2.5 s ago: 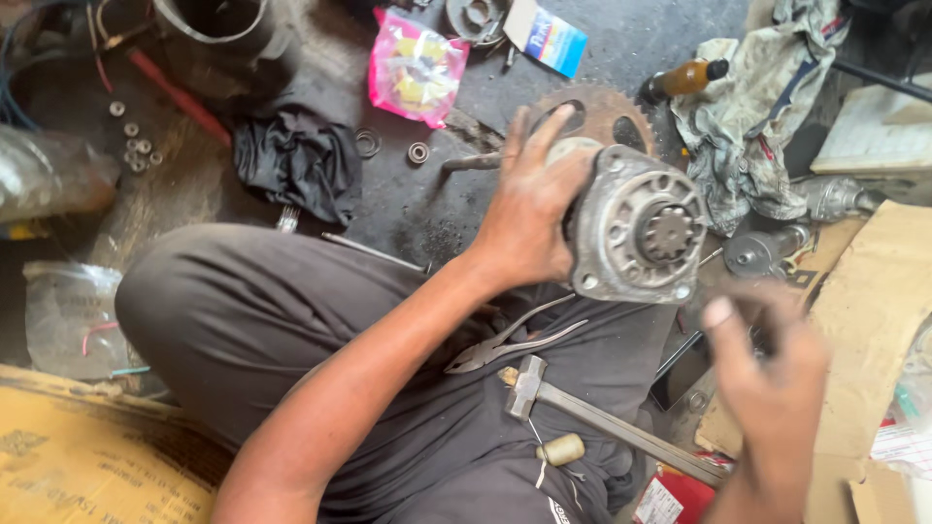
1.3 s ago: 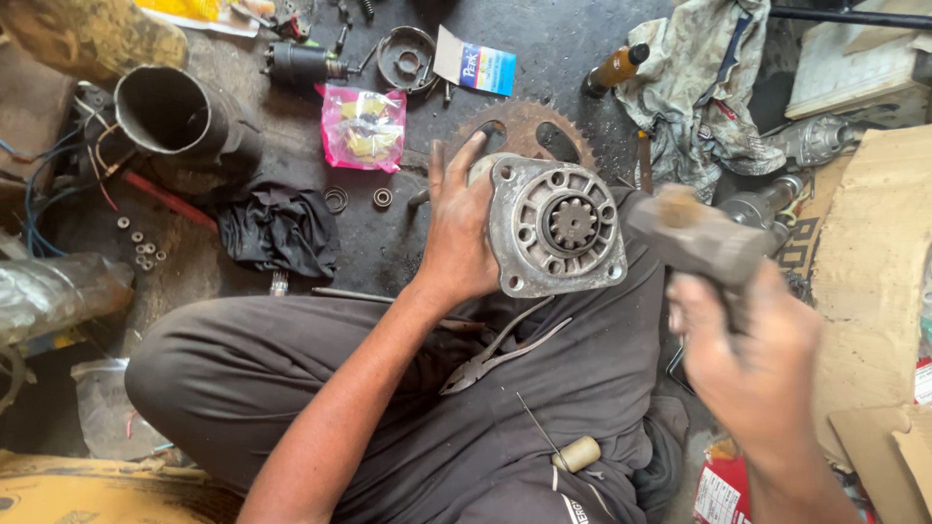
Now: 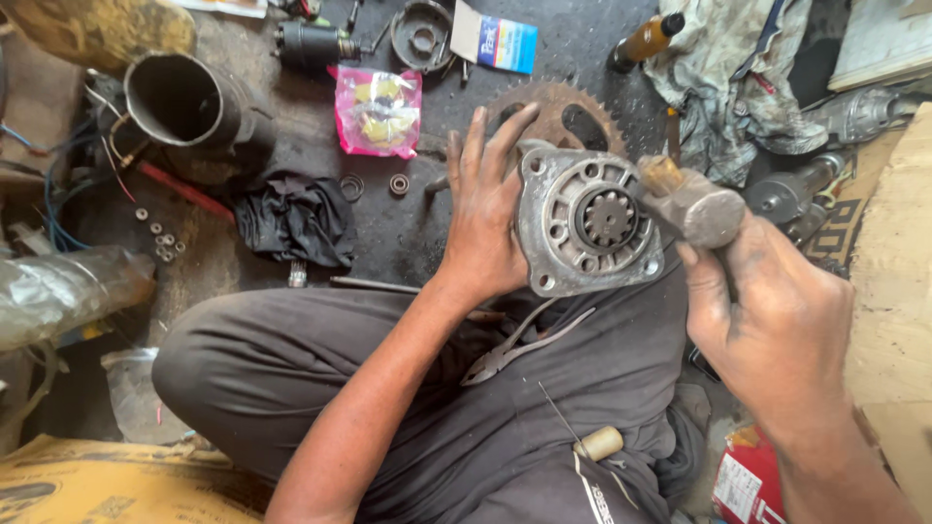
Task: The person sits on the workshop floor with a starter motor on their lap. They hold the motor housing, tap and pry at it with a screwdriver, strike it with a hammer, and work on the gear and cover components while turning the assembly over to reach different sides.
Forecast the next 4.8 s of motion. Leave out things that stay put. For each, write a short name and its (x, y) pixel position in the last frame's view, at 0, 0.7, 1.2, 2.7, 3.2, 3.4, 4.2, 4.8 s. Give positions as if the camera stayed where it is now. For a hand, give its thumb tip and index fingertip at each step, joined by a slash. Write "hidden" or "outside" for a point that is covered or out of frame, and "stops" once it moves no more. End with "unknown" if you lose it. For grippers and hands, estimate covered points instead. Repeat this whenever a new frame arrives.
metal hammer: (702, 221) (702, 226) (729, 222) hidden hidden hidden hidden hidden
small blue and white Perk box: (495, 41) (495, 41) (495, 41) (495, 41) (496, 61) (506, 67) (505, 70) (567, 52)
left hand: (570, 227)/(551, 141) (566, 229)/(549, 145) (560, 223)/(548, 144) (248, 328)/(155, 347) (419, 69)/(420, 53) (428, 59)/(430, 64) (469, 100)/(447, 96) (446, 68)/(446, 60)
right hand: (696, 245)/(707, 202) (691, 243)/(711, 205) (697, 235)/(714, 207) (657, 225)/(685, 200) (429, 15)/(389, 19) (417, 26)/(387, 27) (420, 51)/(405, 37) outside

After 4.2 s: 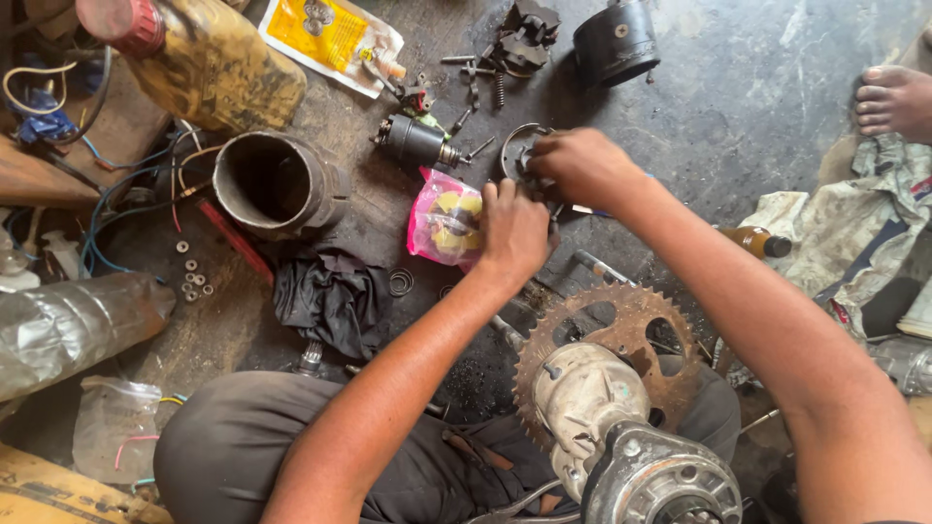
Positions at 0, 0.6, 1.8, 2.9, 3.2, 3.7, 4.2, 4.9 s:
starter motor: (629, 451) (629, 451) (637, 421) (650, 468) (647, 483) stops
small blue and white Perk box: (590, 208) (659, 217) (669, 211) stops
long steel bolt: hidden (666, 166) (654, 511) hidden hidden hidden hidden hidden
left hand: (548, 233)/(527, 220) (539, 203)/(541, 195) (579, 432)/(584, 379) (590, 436)/(601, 384) outside outside outside (506, 410)/(530, 373)
right hand: (524, 194)/(514, 176) (636, 165)/(654, 134) (669, 517)/outside outside outside outside outside outside

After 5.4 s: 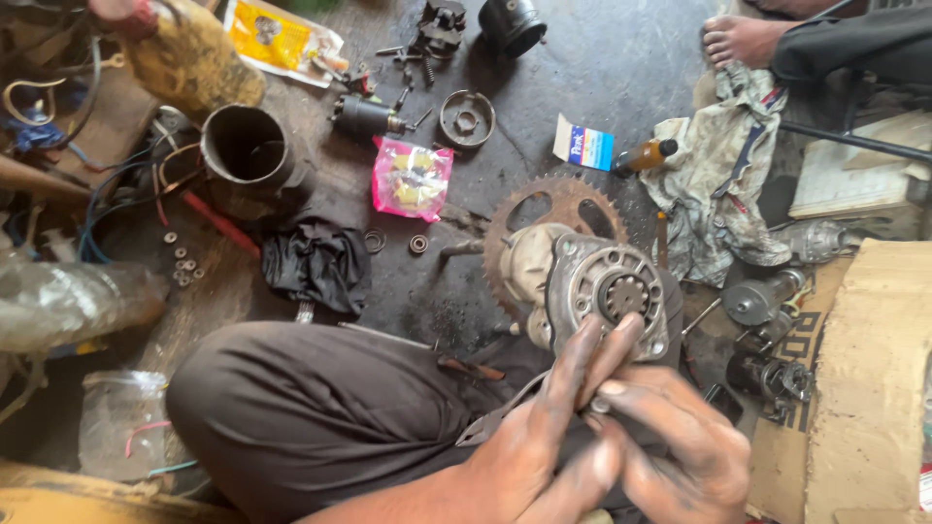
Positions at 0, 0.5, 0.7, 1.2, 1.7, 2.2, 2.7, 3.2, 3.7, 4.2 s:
starter motor: (590, 291) (590, 291) (598, 296) (590, 287) (592, 290) (595, 293) (594, 305) (589, 312) stops
long steel bolt: (599, 406) (649, 275) (628, 291) (625, 303) hidden hidden hidden hidden hidden hidden
long steel bolt: hidden hidden (449, 143) (449, 143) (449, 143) (465, 131) (482, 119) (755, 330) (666, 360) (653, 303)
left hand: (614, 448)/(588, 321) (526, 316)/(536, 232) (545, 332)/(587, 251) (552, 344)/(590, 261) (548, 346)/(586, 260) (539, 351)/(587, 264) (546, 344)/(581, 265) (541, 356)/(569, 259) (550, 345)/(568, 269) (550, 340)/(566, 263)
right hand: (602, 415)/(628, 375) (654, 282)/(685, 257) (639, 307)/(659, 272) (649, 331)/(646, 300) (661, 211)/(653, 182) (464, 168)/(457, 161) (489, 130)/(487, 112) (763, 353)/(798, 361) (689, 387)/(688, 348) (655, 334)/(689, 311)

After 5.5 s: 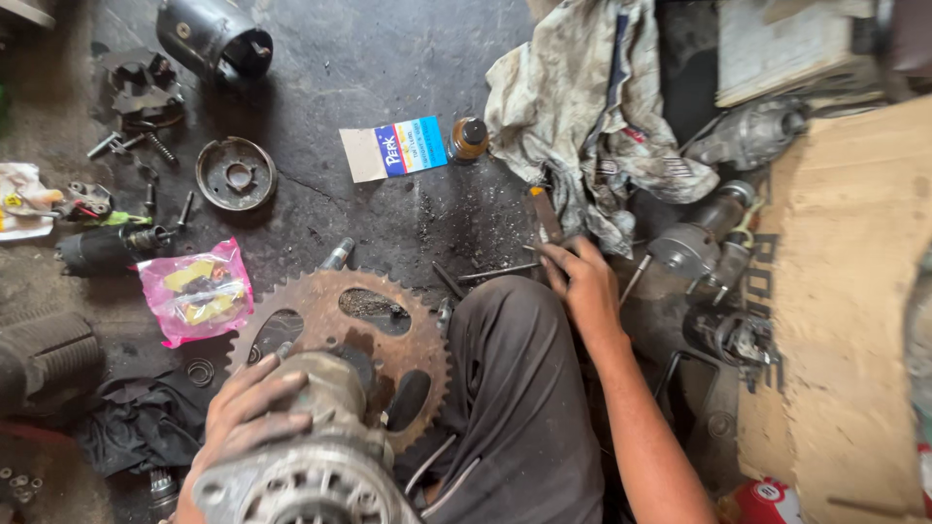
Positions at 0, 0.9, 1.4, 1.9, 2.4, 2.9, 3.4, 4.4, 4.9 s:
starter motor: (306, 466) (301, 498) (313, 481) (313, 481) (342, 482) (303, 456) (293, 453) (299, 467) (296, 470)
L-shaped hex key: hidden hidden hidden hidden (457, 522) (383, 467) (401, 449) (432, 416) (394, 429)
left hand: (306, 455)/(304, 412) (325, 505)/(256, 390) (238, 486)/(143, 412) (183, 517)/(75, 462) outside/(322, 447) (402, 507)/(359, 442) (382, 485)/(358, 450) (386, 493)/(367, 470) (377, 493)/(361, 470)
right hand: (544, 262)/(542, 246) (553, 320)/(581, 284) (508, 378)/(590, 318) (578, 378)/(591, 364) outside/(471, 520) (461, 521)/(397, 483) (431, 522)/(394, 437) (452, 460)/(492, 420) (400, 462)/(447, 428)

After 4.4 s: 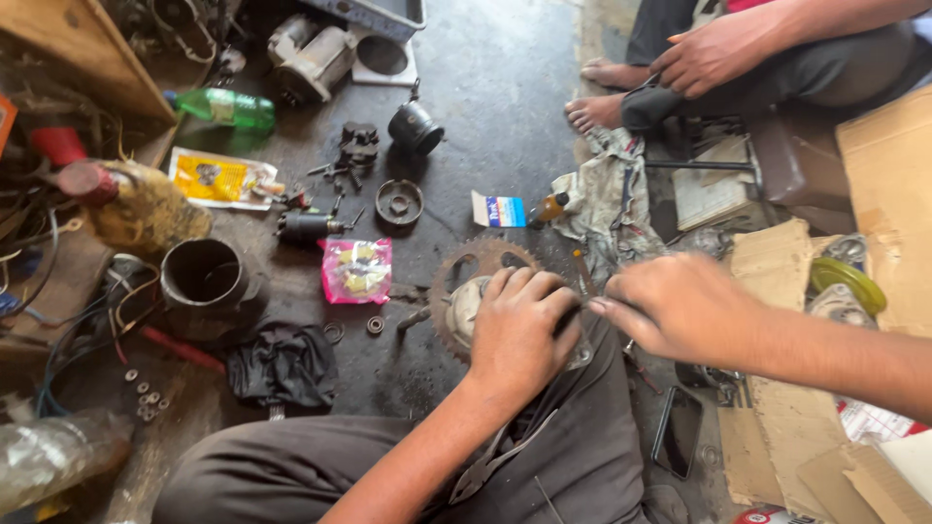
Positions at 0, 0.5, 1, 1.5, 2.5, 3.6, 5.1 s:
starter motor: (510, 323) (510, 322) (515, 317) (518, 322) (514, 321) (532, 322) (533, 315)
L-shaped hex key: (585, 303) (576, 294) hidden hidden hidden (586, 303) (542, 310)
left hand: (577, 321)/(571, 303) (572, 320)/(569, 301) (577, 316)/(568, 302) (573, 320)/(571, 303) (581, 326)/(569, 299) (571, 342)/(575, 280) (506, 339)/(499, 314)
right hand: (602, 320)/(618, 306) (584, 305)/(602, 298) (589, 307)/(605, 290) (815, 318)/(787, 298) (627, 324)/(620, 291) (637, 317)/(612, 296) (608, 309)/(558, 303)

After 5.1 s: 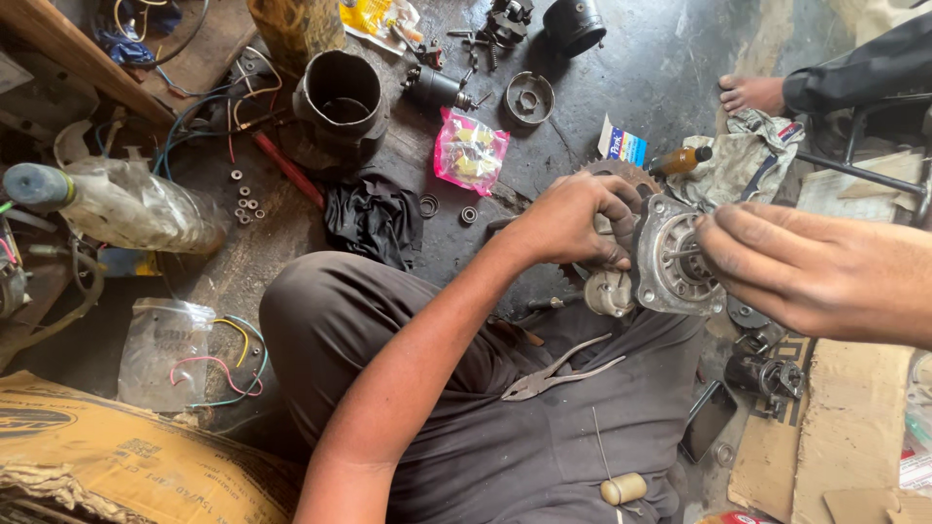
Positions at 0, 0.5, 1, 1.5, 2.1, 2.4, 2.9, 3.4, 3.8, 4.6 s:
L-shaped hex key: (684, 250) (695, 253) (703, 255) (733, 246) (716, 253) (721, 250) (694, 254) (690, 257) stops
left hand: (619, 269)/(621, 242) (642, 240)/(631, 207) (662, 248)/(696, 221) (618, 247)/(658, 176) (632, 275)/(656, 203) (631, 277)/(654, 204) (628, 282)/(652, 207) (626, 286)/(651, 213) (620, 286)/(646, 215) (615, 286)/(647, 214)
right hand: (761, 271)/(713, 247) (721, 244)/(713, 231) (745, 265)/(739, 243) (757, 250)/(768, 233) (772, 261)/(764, 244) (746, 229)/(759, 222) (721, 284)/(731, 231) (707, 247)/(733, 246) (747, 250)/(706, 232) (720, 290)/(726, 266)

